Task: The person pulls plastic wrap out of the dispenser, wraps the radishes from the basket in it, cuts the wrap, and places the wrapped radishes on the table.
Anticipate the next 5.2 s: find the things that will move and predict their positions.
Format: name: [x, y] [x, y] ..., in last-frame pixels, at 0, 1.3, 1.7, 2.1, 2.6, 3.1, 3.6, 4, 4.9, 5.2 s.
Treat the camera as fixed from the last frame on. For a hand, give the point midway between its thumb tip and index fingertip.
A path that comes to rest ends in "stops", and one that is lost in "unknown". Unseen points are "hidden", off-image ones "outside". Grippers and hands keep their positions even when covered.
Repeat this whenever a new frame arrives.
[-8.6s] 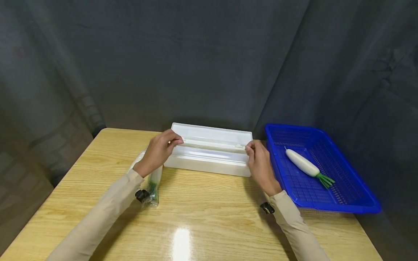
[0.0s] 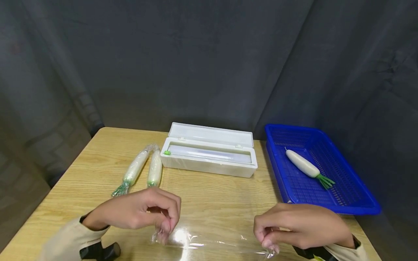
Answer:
left hand: [171, 235] outside unknown
right hand: [267, 251] outside outside [236, 199] [248, 170] [254, 166] stops

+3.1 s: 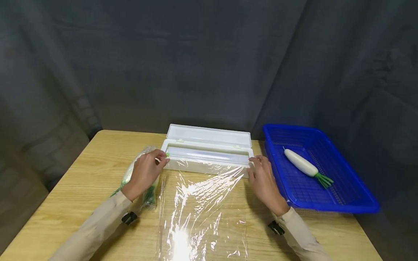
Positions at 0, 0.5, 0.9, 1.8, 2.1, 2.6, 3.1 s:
right hand: [252, 166] [250, 166] [250, 165] [250, 165] [250, 165] [250, 164] [263, 161]

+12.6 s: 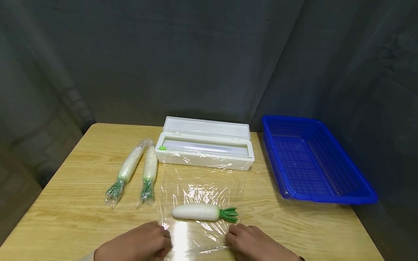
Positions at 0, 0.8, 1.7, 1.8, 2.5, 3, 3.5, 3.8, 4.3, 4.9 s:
white radish with green leaves: [203, 212] [203, 212] [203, 212] [203, 212] [202, 212] [203, 210] [203, 206] [203, 204] [202, 200] [201, 196]
clear plastic wrap sheet: [201, 207] [202, 196] [202, 194] [202, 194] [202, 193] [202, 193] [203, 190] [203, 188] [203, 186] [202, 185]
left hand: [161, 259] [162, 211] [168, 188] [168, 188] [186, 212] [187, 212] [189, 204] [189, 207] [188, 199] [190, 193]
right hand: [236, 252] [245, 212] [242, 198] [243, 199] [220, 213] [220, 213] [221, 213] [221, 212] [220, 200] [215, 199]

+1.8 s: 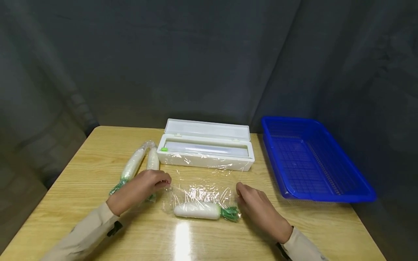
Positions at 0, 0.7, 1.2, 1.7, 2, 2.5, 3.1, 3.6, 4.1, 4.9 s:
white radish with green leaves: [204, 211] [203, 211] [204, 210] [204, 205] [205, 203] [204, 199] [202, 196] [204, 193] [204, 190] [205, 185]
clear plastic wrap sheet: [203, 194] [203, 193] [203, 193] [204, 190] [204, 188] [204, 186] stops
left hand: [170, 188] [188, 211] [188, 212] [190, 204] [190, 206] [190, 199] [191, 193] [196, 194] [195, 189] [195, 185]
right hand: [244, 199] [221, 212] [221, 213] [223, 213] [222, 211] [221, 200] [216, 199] [217, 192] [219, 188] [222, 187]

